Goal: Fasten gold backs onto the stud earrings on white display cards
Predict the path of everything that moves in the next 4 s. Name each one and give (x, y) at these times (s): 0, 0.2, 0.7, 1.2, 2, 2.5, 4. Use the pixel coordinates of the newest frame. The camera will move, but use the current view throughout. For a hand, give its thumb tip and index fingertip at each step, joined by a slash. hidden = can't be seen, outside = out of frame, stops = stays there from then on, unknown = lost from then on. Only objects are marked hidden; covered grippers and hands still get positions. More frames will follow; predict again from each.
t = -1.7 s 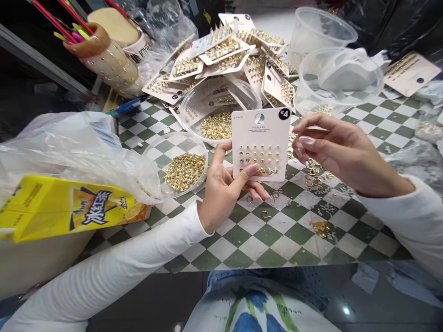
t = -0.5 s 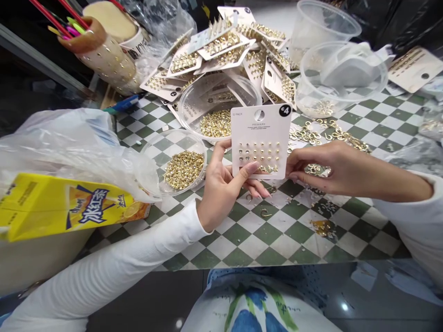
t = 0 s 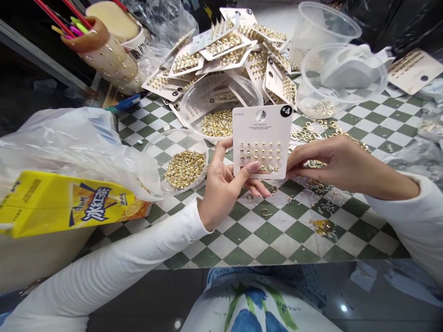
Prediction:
white earring display card: (262, 143) (262, 143) (261, 142) (261, 143) (265, 145) (277, 151) (254, 131)
left hand: (268, 161)/(245, 149) (268, 161)/(245, 148) (268, 161)/(244, 148) (266, 161)/(244, 148) (268, 162)/(247, 147) (273, 166)/(255, 150) (249, 167)/(251, 155)
right hand: (290, 174)/(284, 175) (289, 174)/(286, 174) (289, 151)/(308, 160) (294, 154)/(287, 154) (295, 139)/(295, 146) (296, 143)/(299, 151) (269, 180)/(270, 171)

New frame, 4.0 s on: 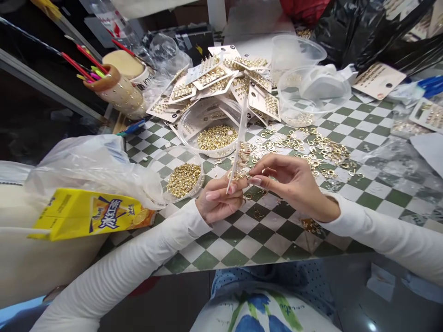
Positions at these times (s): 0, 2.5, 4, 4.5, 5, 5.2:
white earring display card: (239, 143) (254, 174) (248, 149) stops
left hand: (239, 174)/(238, 163) (242, 171)/(257, 168) (245, 161)/(232, 159) (242, 160)/(231, 160) stops
right hand: (251, 183)/(252, 175) (254, 200)/(256, 192) (272, 189)/(265, 185) (274, 186)/(266, 187) stops

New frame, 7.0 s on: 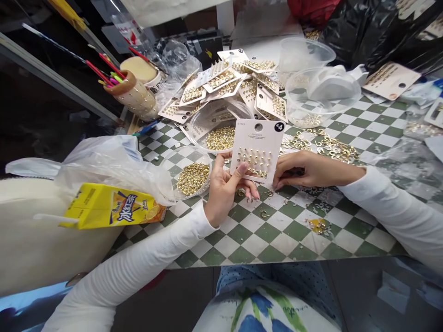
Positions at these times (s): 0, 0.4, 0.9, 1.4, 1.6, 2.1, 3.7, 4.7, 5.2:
white earring display card: (257, 151) (276, 161) (302, 185) (320, 240) (322, 255) (324, 257) (287, 166) (270, 163) (258, 156)
left hand: (250, 160)/(238, 159) (265, 174)/(249, 168) (264, 201)/(269, 184) (274, 223)/(279, 221) (301, 254)/(290, 226) (289, 247)/(290, 247) (263, 171)/(266, 167) (266, 175)/(271, 169) (259, 177)/(255, 175)
right hand: (278, 188)/(275, 189) (285, 164)/(279, 165) (301, 189)/(280, 189) (271, 196)/(271, 197) (273, 207)/(272, 209) (277, 228)/(277, 232) (275, 173)/(264, 183) (273, 171)/(267, 178) (270, 170)/(268, 170)

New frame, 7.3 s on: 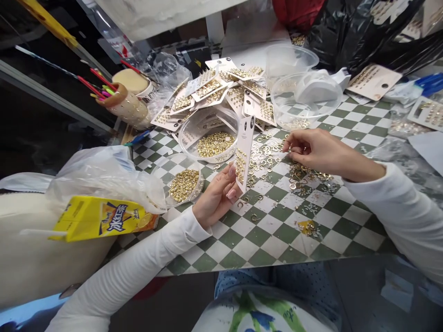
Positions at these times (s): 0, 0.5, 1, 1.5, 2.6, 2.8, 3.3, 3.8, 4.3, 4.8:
white earring display card: (244, 154) (240, 153) (241, 155) (241, 158) (235, 155) (234, 155) (235, 156) (234, 153) (238, 153) (240, 154)
left hand: (238, 166)/(239, 175) (235, 169)/(230, 175) (236, 170)/(231, 179) (238, 171)/(233, 179) (237, 176)/(231, 174) (238, 176)/(230, 174) (238, 176)/(225, 180) (239, 176)/(232, 171) (239, 175)/(231, 175) (240, 175)/(233, 179)
right hand: (282, 157)/(284, 155) (279, 180)/(280, 176) (277, 171)/(280, 174) (276, 165)/(278, 166) (271, 160)/(280, 155) (270, 159)/(279, 154) (267, 166)/(261, 163) (265, 159)/(261, 159) (252, 176)/(254, 167) (260, 173)/(261, 170)

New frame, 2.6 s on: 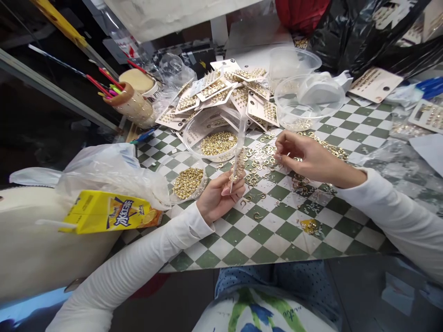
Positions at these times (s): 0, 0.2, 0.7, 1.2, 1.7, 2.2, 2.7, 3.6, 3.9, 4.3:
white earring display card: (239, 154) (239, 154) (240, 154) (239, 151) (242, 152) (244, 152) (247, 153) (246, 152) (246, 152) (251, 150)
left hand: (241, 174)/(235, 172) (242, 174)/(235, 172) (242, 174)/(229, 177) (243, 174)/(236, 169) (242, 173)/(235, 173) (244, 173)/(237, 176) (245, 174)/(237, 175) (244, 174)/(234, 172) (245, 176)/(235, 177) (239, 164)/(241, 166)
right hand: (275, 159)/(283, 154) (274, 159)/(282, 154) (271, 165)/(264, 163) (269, 158)/(265, 158) (256, 174)/(259, 165) (264, 172)/(266, 168) (257, 168)/(252, 163) (259, 172)/(274, 171) (257, 171)/(269, 170) (260, 164)/(258, 158)

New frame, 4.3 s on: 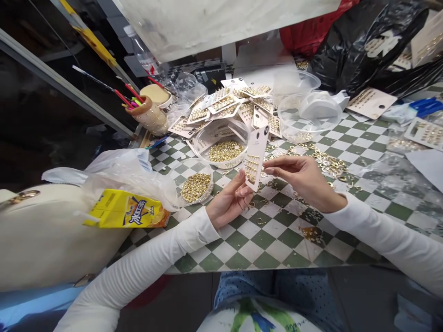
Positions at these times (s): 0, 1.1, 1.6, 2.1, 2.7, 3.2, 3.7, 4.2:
white earring display card: (255, 159) (270, 170) stops
left hand: (244, 171)/(246, 173) (258, 178)/(253, 177) (257, 177)/(253, 176) (257, 177)/(255, 177) (257, 177)/(254, 178) stops
right hand: (264, 171)/(263, 166) (276, 159)/(278, 174) (264, 176)/(260, 172) (260, 181)/(259, 175) (261, 181)/(258, 178) (259, 183)/(256, 180) (267, 170)/(270, 183) (270, 166)/(273, 182)

